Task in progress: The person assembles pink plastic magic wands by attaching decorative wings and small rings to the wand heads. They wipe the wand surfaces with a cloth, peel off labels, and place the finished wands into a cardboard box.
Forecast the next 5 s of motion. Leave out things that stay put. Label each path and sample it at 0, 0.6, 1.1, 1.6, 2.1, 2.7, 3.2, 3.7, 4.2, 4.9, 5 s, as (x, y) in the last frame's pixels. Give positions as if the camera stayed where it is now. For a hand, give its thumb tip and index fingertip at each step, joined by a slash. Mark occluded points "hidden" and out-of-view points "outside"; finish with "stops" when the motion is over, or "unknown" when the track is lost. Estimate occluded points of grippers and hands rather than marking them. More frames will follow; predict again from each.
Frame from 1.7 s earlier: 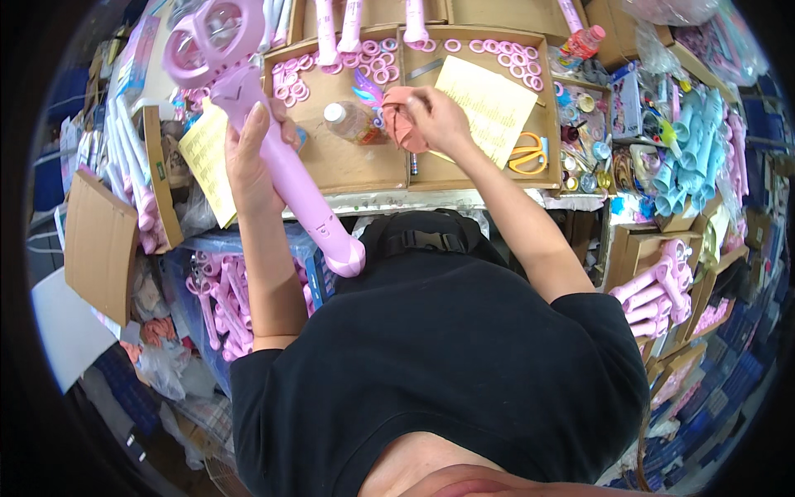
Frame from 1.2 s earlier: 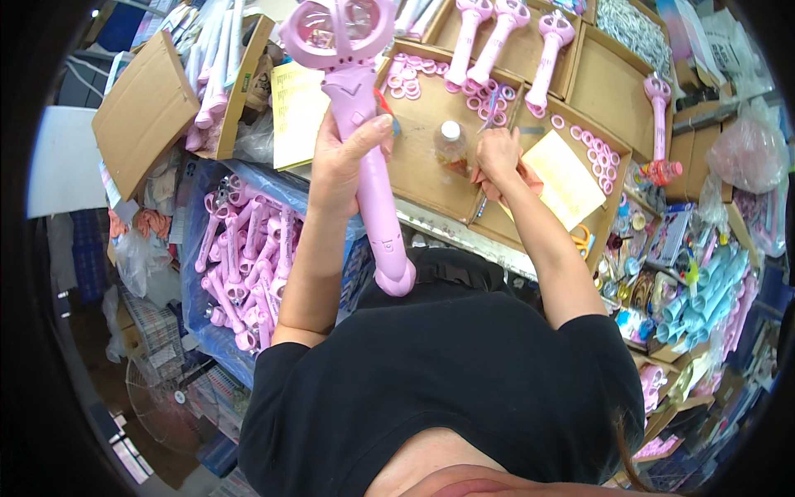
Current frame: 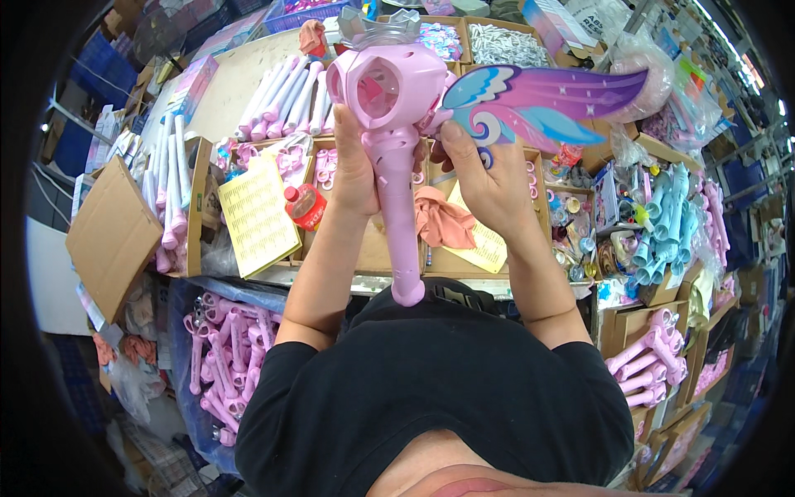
pink magic wand with silver crown: (393, 155) (401, 159) (377, 134) (375, 130) (407, 146) (411, 150) (385, 132) (415, 132) (414, 134) (383, 110) (396, 118)
purple and blue decorative wing: (534, 102) (558, 110) (493, 187) (465, 136) (537, 66) (551, 94) (455, 142) (477, 156) (475, 154) (531, 114) (559, 102)
left hand: (325, 106)/(413, 100) (351, 111)/(420, 105) (299, 55)/(349, 43) (294, 67)/(379, 53) (368, 80)/(411, 75) (391, 79)/(427, 83) (318, 60)/(357, 54) (437, 144)/(433, 128) (342, 115)/(425, 93) (360, 79)/(382, 66) (363, 83)/(392, 66)
right hand: (450, 127)/(440, 137) (450, 123)/(436, 133) (440, 149)/(428, 145) (438, 167)/(422, 164) (447, 106)/(438, 115) (446, 110)/(440, 112) (420, 181)/(405, 191) (442, 191)/(417, 196) (451, 194)/(411, 196) (470, 148)/(450, 150) (476, 124)/(456, 130)

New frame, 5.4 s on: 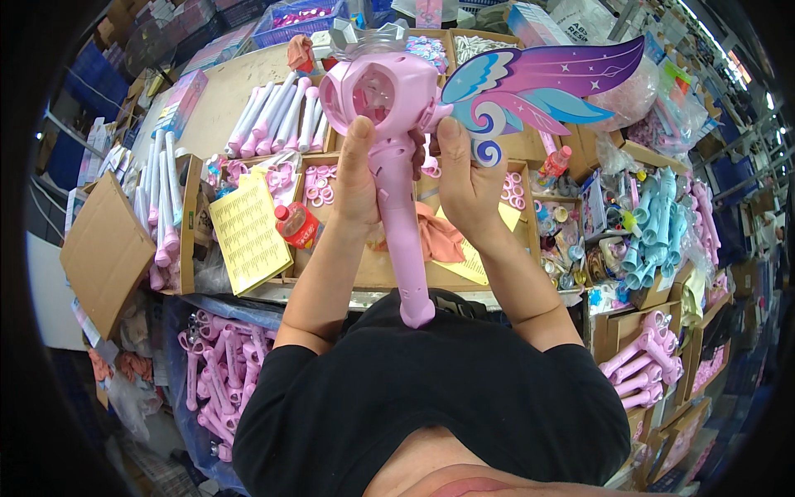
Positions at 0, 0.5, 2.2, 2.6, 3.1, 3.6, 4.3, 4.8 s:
pink magic wand with silver crown: (393, 168) (398, 169) (292, 218) (307, 220) (337, 211) (387, 206) (385, 176) (360, 165)
purple and blue decorative wing: (534, 89) (555, 105) (400, 220) stops
salmon wiping cloth: (439, 235) (439, 235) (439, 235) (439, 235) (432, 187) (444, 154) (485, 181) (472, 218)
left hand: (352, 115)/(407, 109) (383, 127)/(412, 119) (215, 195)/(253, 152) (282, 199)/(311, 195) (361, 214)/(352, 198) (403, 235)/(406, 204) (407, 207)/(401, 169) (367, 162)/(366, 138)
right hand: (442, 124)/(427, 140) (444, 121)/(430, 136) (357, 306)/(361, 275) (372, 272)/(365, 255) (428, 189)/(424, 188) (419, 116)/(414, 109) (491, 137)/(478, 143) (468, 189)/(469, 188)

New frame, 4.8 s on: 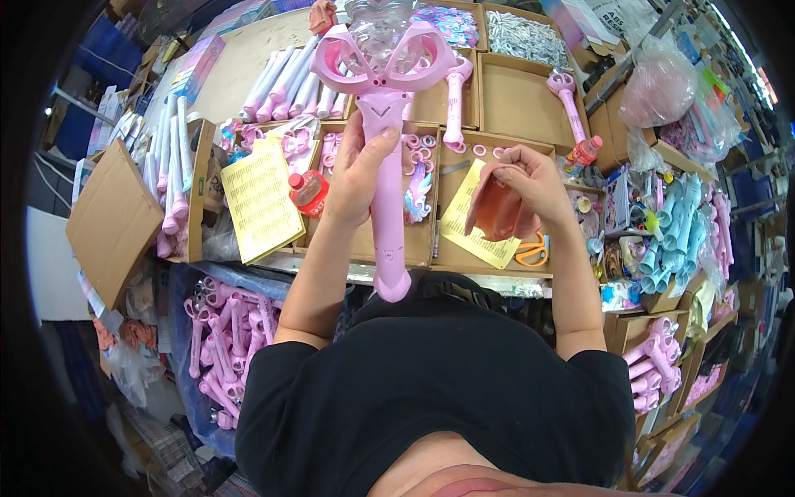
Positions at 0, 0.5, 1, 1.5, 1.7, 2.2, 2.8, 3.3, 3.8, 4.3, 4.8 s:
pink magic wand with silver crown: (385, 137) (387, 135) (380, 140) (332, 155) (321, 156) (274, 213) (271, 213) (299, 195) (335, 176) (355, 170) (366, 173)
salmon wiping cloth: (499, 203) (482, 214) (483, 206) (531, 192) (558, 178) (417, 215) (398, 219) (347, 160) (376, 151) (408, 156) (419, 163)
clear bottle with white cap: hidden hidden hidden hidden hidden (389, 200) (364, 163) (351, 216) hidden hidden hidden
left hand: (393, 134)/(392, 108) (295, 88)/(370, 66) (306, 74)/(387, 57) (279, 96)/(346, 76) (265, 102)/(331, 80) (205, 179)/(262, 138) (197, 184)/(248, 140) (229, 162)/(294, 133) (263, 140)/(334, 111) (284, 126)/(359, 101) (297, 123)/(372, 104)
right hand: (498, 171)/(498, 170) (480, 189)/(481, 187) (511, 192)/(508, 182) (557, 186)/(559, 175) (567, 179)/(577, 180) (390, 188)/(383, 178) (373, 221)/(355, 200) (336, 140)/(330, 115) (351, 113)/(356, 88) (377, 114)/(387, 83) (393, 115)/(403, 81)

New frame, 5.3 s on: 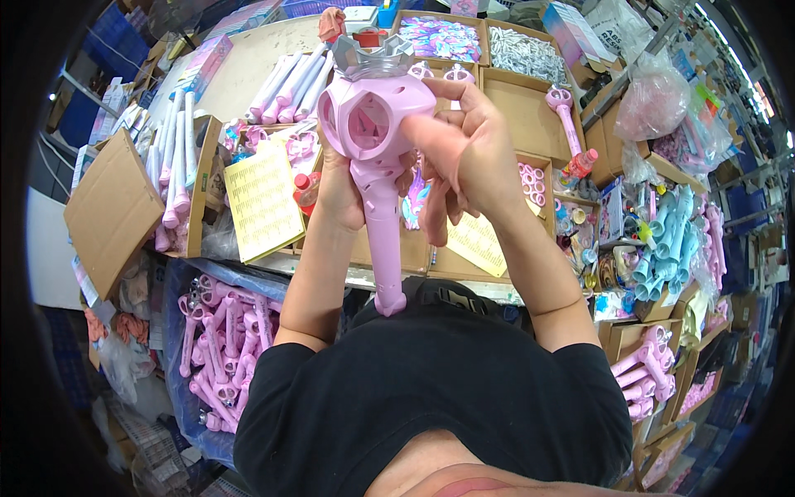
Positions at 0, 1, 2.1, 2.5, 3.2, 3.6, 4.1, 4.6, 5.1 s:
pink magic wand with silver crown: (376, 174) (381, 168) (403, 168) (415, 163) (513, 175) (548, 200) (532, 200) (311, 186) (271, 250)
salmon wiping cloth: (437, 159) (442, 152) (457, 135) (466, 136) (576, 177) (610, 228) (582, 205) (424, 217) (356, 218)
left hand: (316, 120)/(386, 107) (316, 114)/(394, 102) (333, 109)/(413, 94) (350, 96)/(430, 92) (517, 92)/(567, 142) (565, 122)/(606, 173) (526, 99)/(583, 158) (254, 146)/(307, 127) (215, 225)/(257, 200)
right hand: (412, 118)/(421, 94) (414, 116)/(433, 90) (437, 106)/(445, 89) (482, 76)/(460, 72) (612, 151)/(590, 128) (645, 200)/(650, 166) (623, 169)/(607, 151) (410, 191)/(401, 195) (359, 238)/(345, 209)

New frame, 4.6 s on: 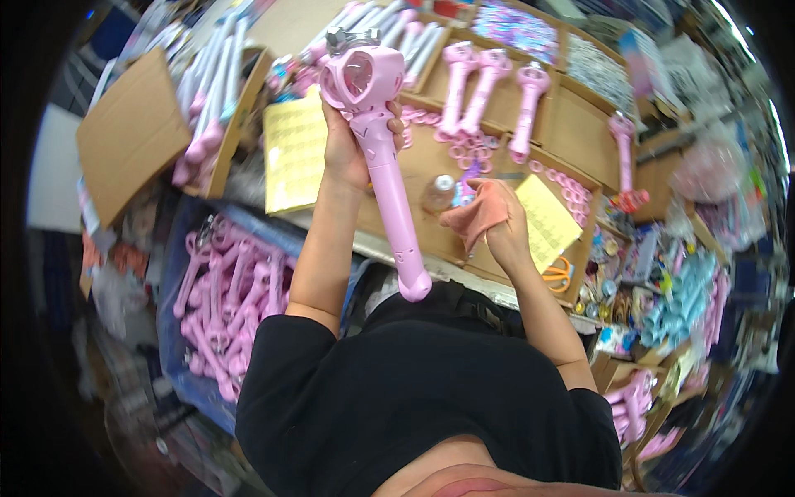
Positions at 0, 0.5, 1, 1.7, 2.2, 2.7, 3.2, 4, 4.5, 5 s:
pink magic wand with silver crown: (379, 155) (312, 212) (318, 206) (379, 183) (390, 174) (423, 161) (486, 158) (512, 166) (515, 171) (451, 175)
salmon wiping cloth: (478, 211) (402, 191) (394, 203) stops
pink magic wand with silver crown: (634, 412) (634, 412) (634, 412) (634, 412) (634, 412) (634, 412) (636, 411) (614, 428) (621, 431) (609, 433)
left hand: (320, 94)/(391, 89) (251, 171)/(307, 153) (275, 156)/(326, 153) (332, 118)/(399, 123) (370, 111)/(420, 124) (424, 82)/(466, 116) (509, 94)/(531, 130) (545, 111)/(553, 141) (553, 115)/(557, 136) (468, 97)/(496, 123)
right hand: (488, 190)/(473, 190) (412, 220)/(403, 185) (479, 244)/(477, 238) (490, 260)/(492, 252) (508, 269)/(506, 264) (542, 291)/(541, 288) (639, 374)/(634, 391) (605, 423)/(602, 430) (611, 429)/(611, 437) (576, 312)/(578, 309)

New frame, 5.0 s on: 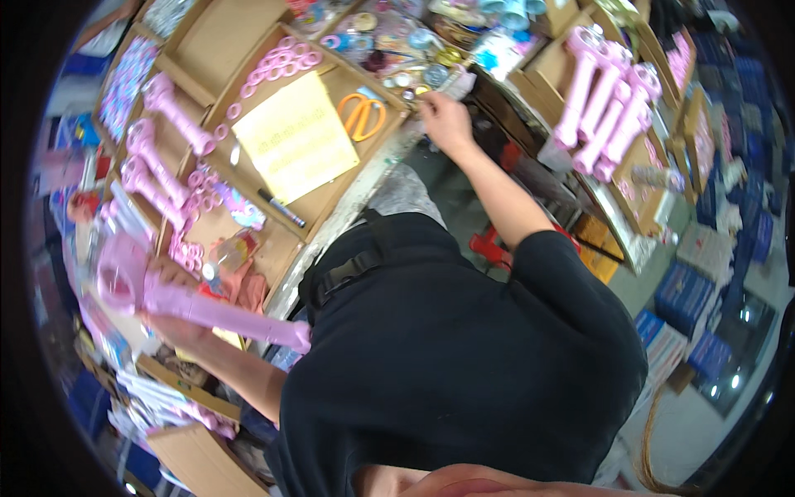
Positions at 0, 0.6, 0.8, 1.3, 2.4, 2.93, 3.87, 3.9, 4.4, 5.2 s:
pink magic wand with silver crown: (193, 307) (187, 218) (188, 201) (186, 222) (202, 224) (214, 213) (208, 186) (208, 186) (206, 185) (200, 197)
left hand: (130, 303)/(147, 253) (119, 216)/(159, 164) (116, 196)/(159, 140) (122, 187)/(157, 144) (133, 179)/(177, 141) (144, 176)/(189, 142) (142, 168)/(186, 140) (141, 168)/(185, 139) (144, 164)/(187, 139) (137, 162)/(180, 127)
right hand: (429, 104)/(429, 98) (566, 155)/(566, 160) (570, 157)/(568, 161) (557, 160)/(555, 159) (556, 164)/(558, 170) (559, 165)/(552, 174) (555, 159)/(550, 167) (554, 160)/(551, 166) (542, 159)/(544, 165) (548, 162)/(553, 161)

